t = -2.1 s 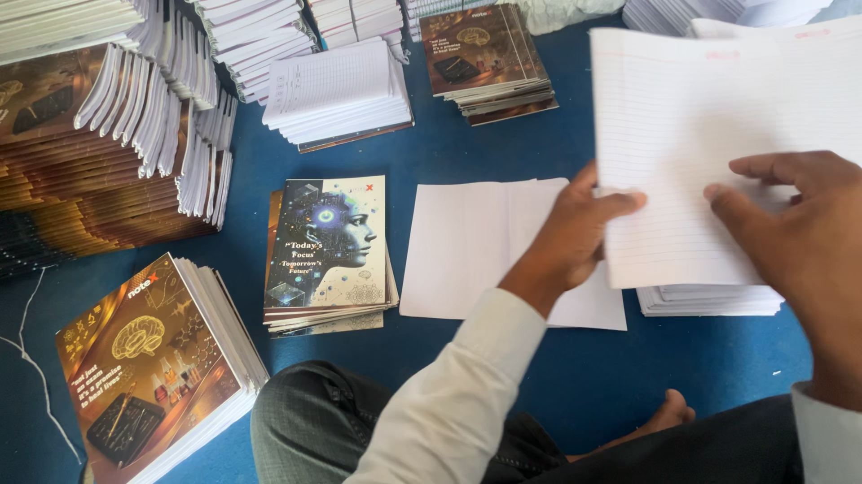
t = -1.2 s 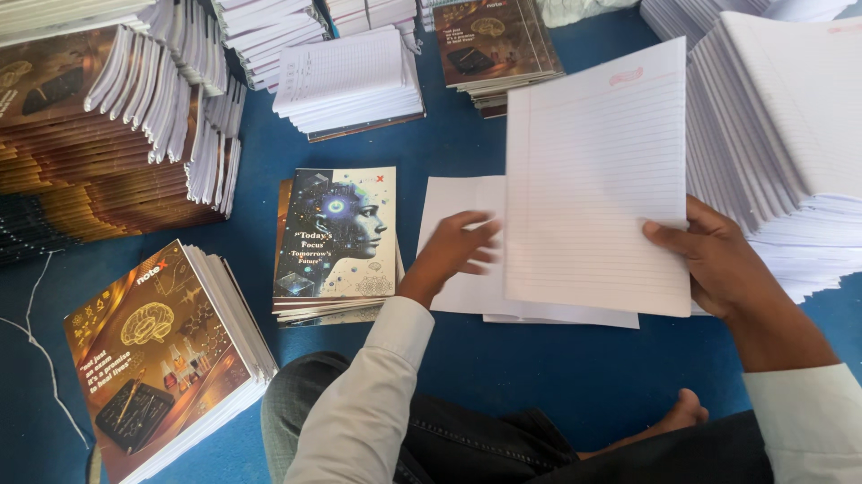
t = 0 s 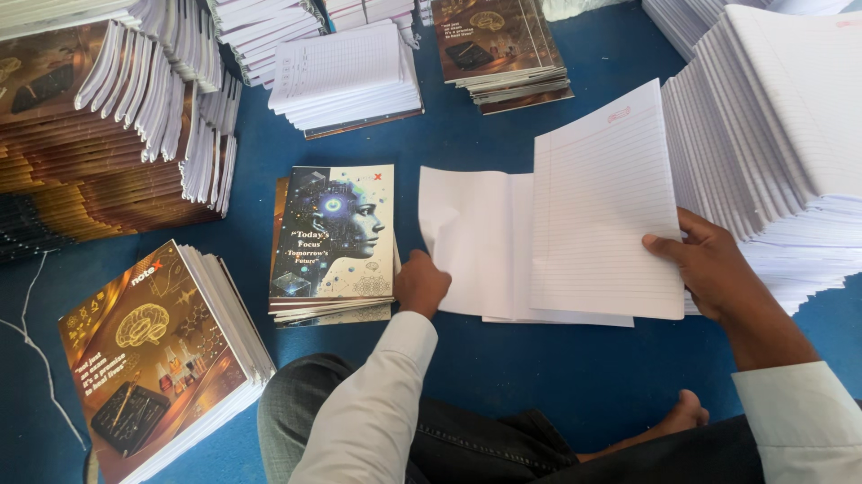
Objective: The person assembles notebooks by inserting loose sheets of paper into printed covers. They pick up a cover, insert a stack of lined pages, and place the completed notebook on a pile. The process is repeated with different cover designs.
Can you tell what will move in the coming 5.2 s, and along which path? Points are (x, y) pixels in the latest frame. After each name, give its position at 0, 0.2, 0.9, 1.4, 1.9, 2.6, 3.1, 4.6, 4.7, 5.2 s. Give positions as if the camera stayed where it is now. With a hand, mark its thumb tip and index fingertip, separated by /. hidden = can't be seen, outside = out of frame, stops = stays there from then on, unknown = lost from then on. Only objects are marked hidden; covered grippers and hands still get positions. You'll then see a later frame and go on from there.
bundle of lined pages: (606, 212) (609, 211) (619, 203) (622, 188) (573, 191) (548, 206) hidden hidden hidden hidden
white index sheet: (505, 245) (503, 242) (480, 269) (438, 181) (554, 228) (514, 228) (504, 220) (499, 235) (502, 238) (509, 248)
left hand: (439, 274)/(425, 266) (439, 262)/(434, 247) (400, 254)/(408, 238) (391, 236)/(385, 206) (564, 276)/(549, 268) (453, 209)/(464, 202) (445, 209)/(467, 206) (479, 240)/(485, 232) (479, 240)/(487, 234) (485, 255)/(490, 246)
right hand: (649, 241)/(653, 218) (651, 241)/(655, 220) (660, 235)/(668, 213) (656, 227)/(661, 200) (607, 244)/(602, 215) (589, 264)/(578, 229) (584, 274)/(576, 238) (627, 229)/(578, 226) (632, 226)/(589, 221) (589, 264)/(584, 235)

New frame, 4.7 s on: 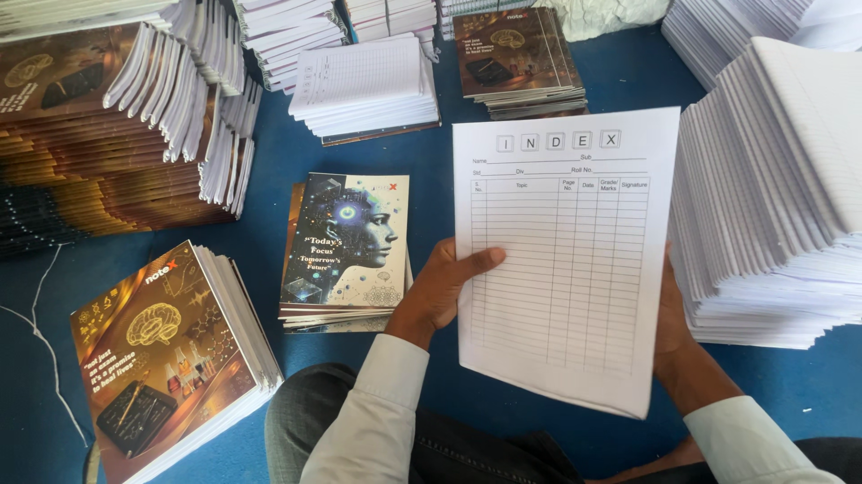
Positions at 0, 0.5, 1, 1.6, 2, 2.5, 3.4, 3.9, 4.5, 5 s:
white index sheet: (560, 258) (562, 268) (551, 265) (558, 273) (557, 275) (557, 271) (530, 253) (549, 254) (576, 268) hidden
notebook cover with robot face design: (346, 239) (346, 239) (346, 239) (352, 239) (355, 240) (376, 250) (438, 243) (456, 239) (490, 247) (518, 244)
left hand: (502, 253)/(508, 247) (506, 268)/(509, 259) (500, 262)/(502, 255) (410, 278)/(382, 255) (410, 266)/(403, 270) (422, 255)/(413, 261) (486, 264)/(475, 251) (414, 224)/(370, 218) (403, 216)/(415, 202) (418, 217)/(434, 204)
right hand: (656, 247)/(609, 239) (610, 282)/(604, 252) (590, 291)/(581, 277) (592, 287)/(592, 268) (591, 289)/(591, 270) (592, 284)/(594, 265) (522, 269)/(519, 253) (541, 274)/(532, 257) (555, 267)/(540, 249) (568, 273)/(554, 262)

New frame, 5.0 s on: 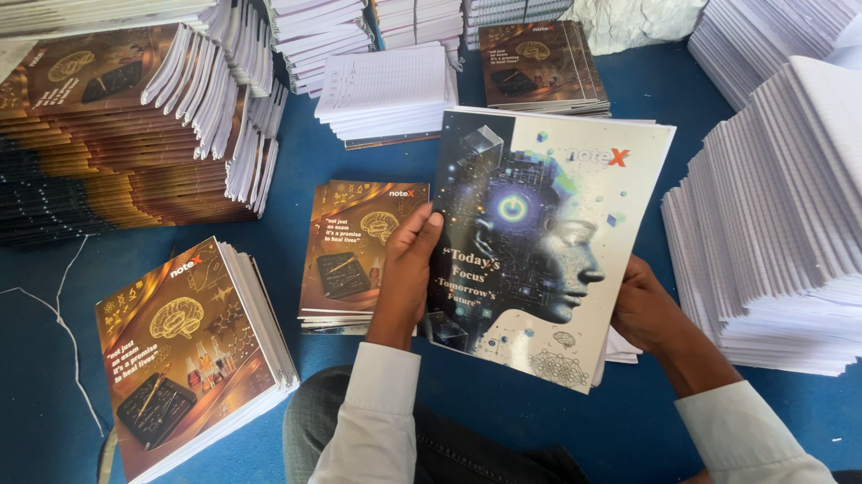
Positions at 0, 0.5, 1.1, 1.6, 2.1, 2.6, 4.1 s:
notebook cover with robot face design: (541, 245) (552, 251) (553, 258) (512, 224) (525, 247) (511, 254) (201, 341)
left hand: (439, 216)/(455, 203) (450, 219)/(467, 208) (480, 244)/(486, 236) (448, 229)/(452, 222) (465, 232)/(470, 227) (453, 294)/(452, 267) (184, 382)/(139, 381)
right hand: (586, 277)/(572, 266) (595, 284)/(582, 275) (596, 287)/(587, 275) (608, 298)/(591, 272) (585, 282)/(571, 275) (576, 277)/(561, 265) (604, 302)/(632, 283)

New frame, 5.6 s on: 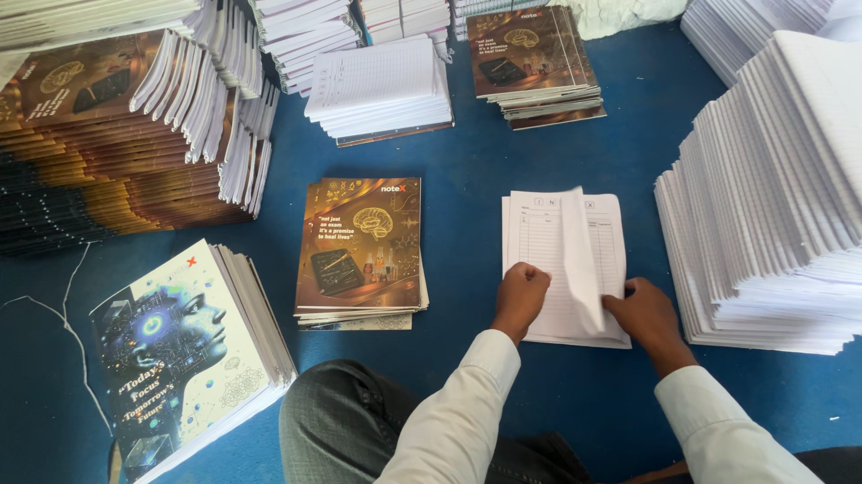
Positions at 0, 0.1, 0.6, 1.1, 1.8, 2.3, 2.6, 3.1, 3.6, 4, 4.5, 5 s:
white index sheet: (550, 262) (551, 263) (569, 256) (492, 255) (471, 260) (471, 260) (471, 260) hidden hidden hidden hidden hidden
white index sheet: hidden hidden hidden (586, 267) (576, 264) (561, 248) (561, 252) (488, 260) (475, 258) (475, 258) hidden hidden
white index sheet: hidden hidden hidden hidden hidden hidden hidden (583, 266) (576, 257) (528, 251) (526, 265) (542, 267)
left hand: (550, 273)/(545, 279) (559, 275)/(548, 279) (586, 283)/(578, 280) (454, 254)/(452, 250) (491, 263)/(485, 260) (570, 256)/(569, 263) (562, 250)/(548, 261) (452, 267)/(438, 265) (462, 259)/(446, 256) (528, 254)/(516, 264) (439, 266)/(426, 253) (453, 255)/(439, 249)
right hand: (601, 300)/(629, 291) (600, 299)/(627, 286) (598, 277)/(605, 281) (639, 275)/(648, 280) (627, 264)/(632, 260) (560, 275)/(576, 269) (575, 277)/(592, 256) (615, 290)/(632, 281) (610, 261)/(614, 268) (529, 288)/(534, 282) (569, 316)/(585, 298) (631, 230)/(647, 208)

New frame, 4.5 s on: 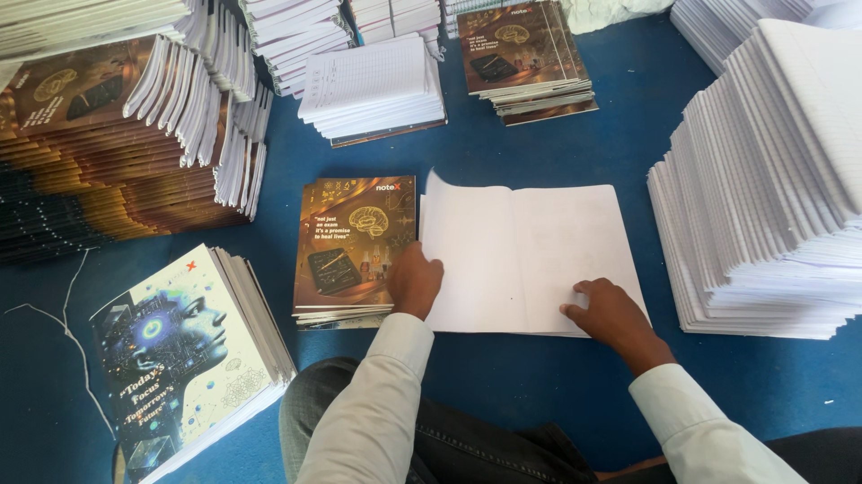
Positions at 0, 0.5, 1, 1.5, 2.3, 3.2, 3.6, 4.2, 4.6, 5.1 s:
white index sheet: (519, 259) (532, 260) (532, 260) (532, 260) (532, 260) (532, 260) (485, 264) stops
bundle of lined pages: (824, 101) (824, 101) (854, 100) outside (699, 128) (609, 231) (596, 246) (602, 244) stops
left hand: (434, 263)/(421, 252) (447, 252)/(434, 246) (519, 238)/(502, 247) (696, 165)/(715, 176) (615, 184)/(623, 164) (470, 260)/(470, 266) (424, 297)/(406, 277) (430, 293)/(417, 286) (436, 299)/(420, 288) (440, 288)/(433, 292)
right hand: (565, 309)/(581, 290) (620, 221)/(635, 198) (799, 165)/(850, 145) (783, 174)/(831, 163) (758, 176)/(842, 149) (648, 253)/(651, 234) (632, 267)/(642, 243) (637, 265)/(649, 242) stops

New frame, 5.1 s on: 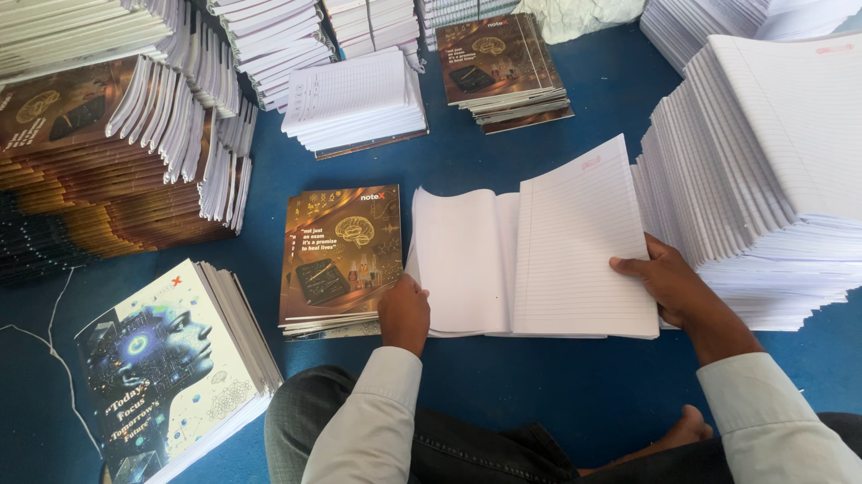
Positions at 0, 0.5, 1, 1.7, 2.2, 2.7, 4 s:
white index sheet: (469, 262) (473, 261) (542, 234) (520, 244) (513, 249) (512, 250) (533, 250)
left hand: (424, 290)/(418, 294) (437, 268)/(433, 275) (560, 260)/(554, 268) (477, 229)/(466, 228) (472, 238)/(477, 232) (456, 228)/(469, 219) (485, 230)/(495, 236)
right hand: (615, 263)/(624, 241) (612, 263)/(621, 240) (599, 260)/(604, 241) (592, 258)/(589, 239) (580, 269)/(576, 249) (580, 280)/(569, 253) (591, 259)/(583, 252)

